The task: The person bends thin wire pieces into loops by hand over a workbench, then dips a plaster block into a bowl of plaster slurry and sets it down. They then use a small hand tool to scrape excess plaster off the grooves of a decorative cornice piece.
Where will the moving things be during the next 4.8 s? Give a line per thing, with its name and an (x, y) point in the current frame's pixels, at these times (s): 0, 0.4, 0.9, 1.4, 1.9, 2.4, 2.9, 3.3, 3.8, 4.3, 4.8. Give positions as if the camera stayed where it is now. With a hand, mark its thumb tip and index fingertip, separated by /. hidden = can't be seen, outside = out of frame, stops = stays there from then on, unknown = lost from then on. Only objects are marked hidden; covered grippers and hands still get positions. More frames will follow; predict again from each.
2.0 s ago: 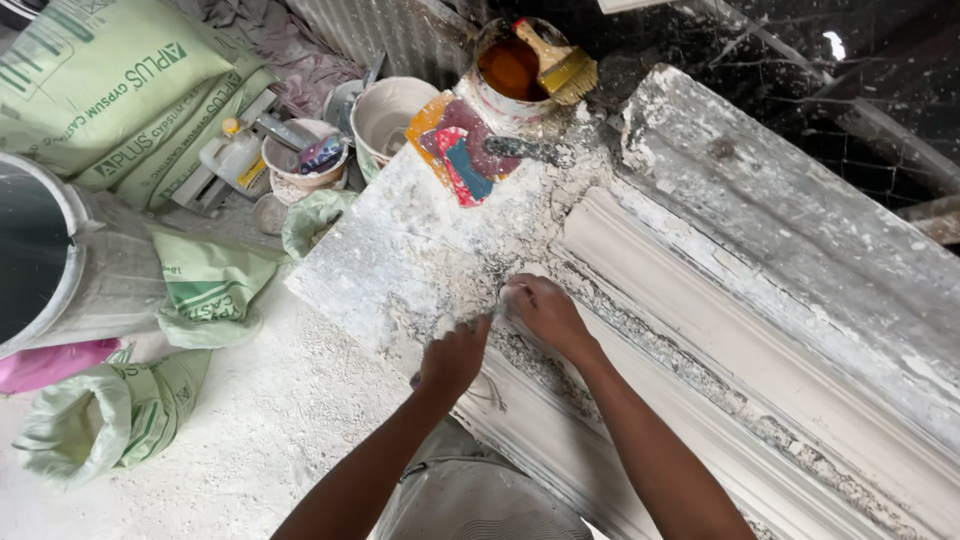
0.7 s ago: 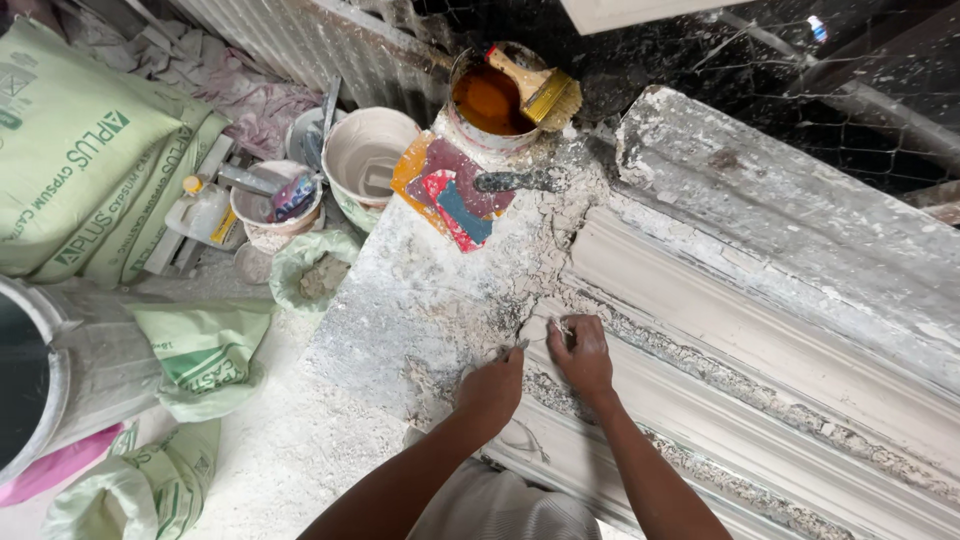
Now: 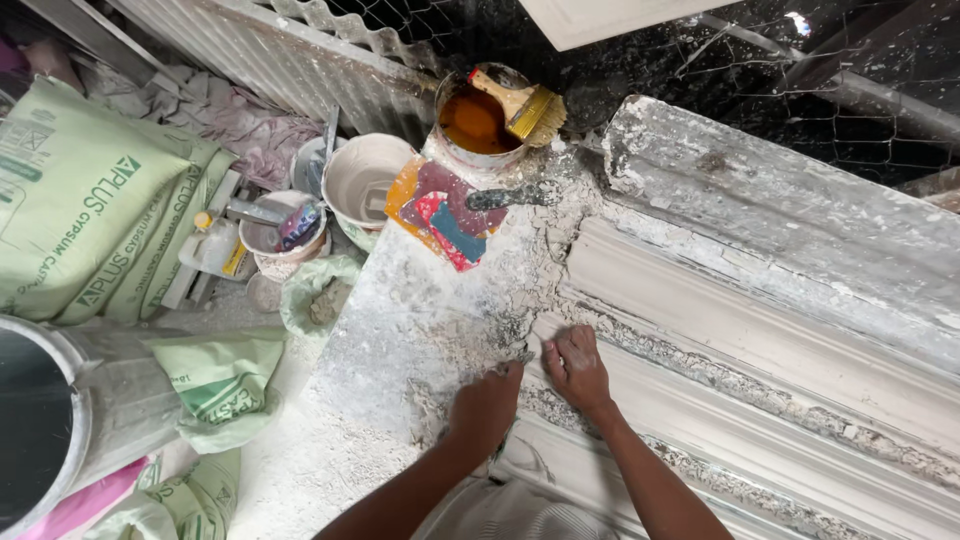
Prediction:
small metal scraper with purple handle: (526, 354) (516, 353) (524, 336) (515, 355) (525, 344) (520, 331) (522, 330) (520, 311) (517, 287) (542, 300) (553, 297)
left hand: (505, 386)/(504, 370) (509, 389)/(508, 375) (506, 357)/(506, 351) (497, 383)/(499, 364) (513, 371)/(514, 363) (511, 348)/(506, 339) (504, 368)/(505, 350) (539, 347)/(521, 336) (517, 304)/(509, 290) (533, 323)/(530, 308) (538, 322)/(535, 309)
right hand: (546, 342)/(553, 345) (546, 336)/(549, 333) (538, 335)/(552, 341) (540, 350)/(547, 357) (548, 333)/(550, 333) (540, 329)/(549, 335) (542, 357)/(551, 365) (548, 341)/(549, 343) (587, 353)/(583, 336) (540, 262)/(551, 254) (567, 236)/(562, 261)

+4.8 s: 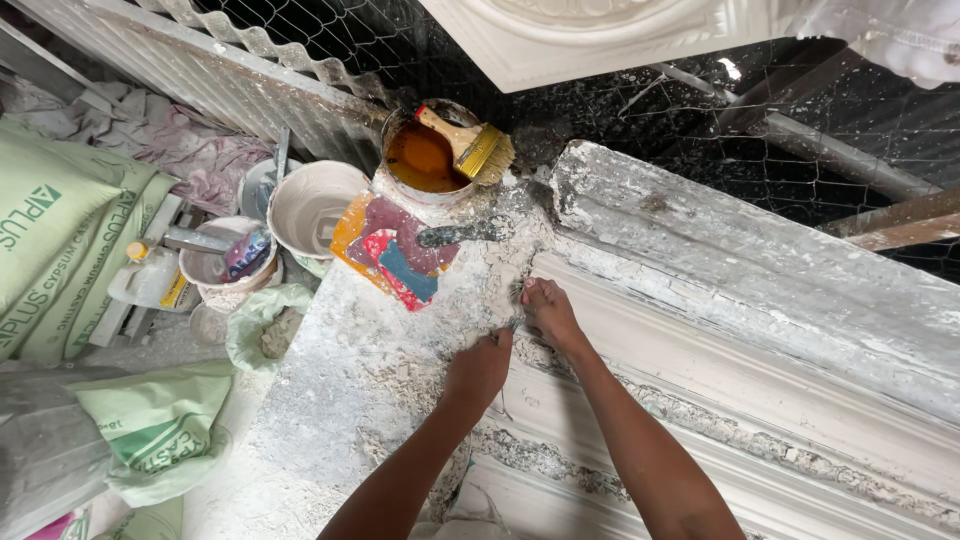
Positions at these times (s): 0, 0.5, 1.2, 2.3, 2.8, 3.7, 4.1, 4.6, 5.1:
small metal scraper with purple handle: (511, 326) (517, 321) (508, 308) (518, 291) (514, 299) (510, 302) (513, 295) (509, 291) (497, 318)
thin wire loop: hidden (533, 285) (531, 290) (532, 284) (535, 286) (541, 289) (550, 300) stops
left hand: (497, 351)/(494, 338) (503, 346)/(501, 341) (491, 332)/(494, 318) (507, 308)/(507, 300) (504, 324)/(503, 319) (499, 321)/(492, 306) (503, 323)/(503, 313) (504, 291)/(499, 289) (535, 288)/(524, 279)
right hand: (522, 267)/(518, 292) (529, 274)/(529, 287) (532, 267)/(522, 284) (525, 275)/(539, 292) (534, 278)/(532, 268) (533, 287)/(542, 284) (540, 296)/(541, 298) (536, 289)/(537, 291) (536, 286)/(538, 283)

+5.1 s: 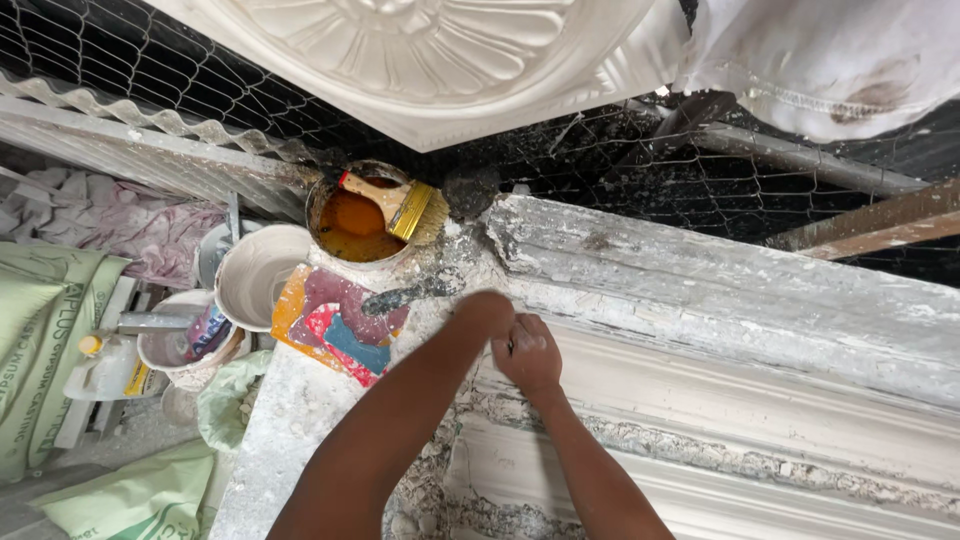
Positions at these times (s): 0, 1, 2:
small metal scraper with purple handle: (471, 363) (446, 445) (490, 411)
thin wire loop: (510, 342) (490, 332) (490, 332)
left hand: (505, 325)/(494, 316) (442, 463)/(455, 442) (477, 425)/(475, 410)
right hand: (503, 328)/(505, 323) (550, 417)/(547, 430) (519, 433)/(499, 408)

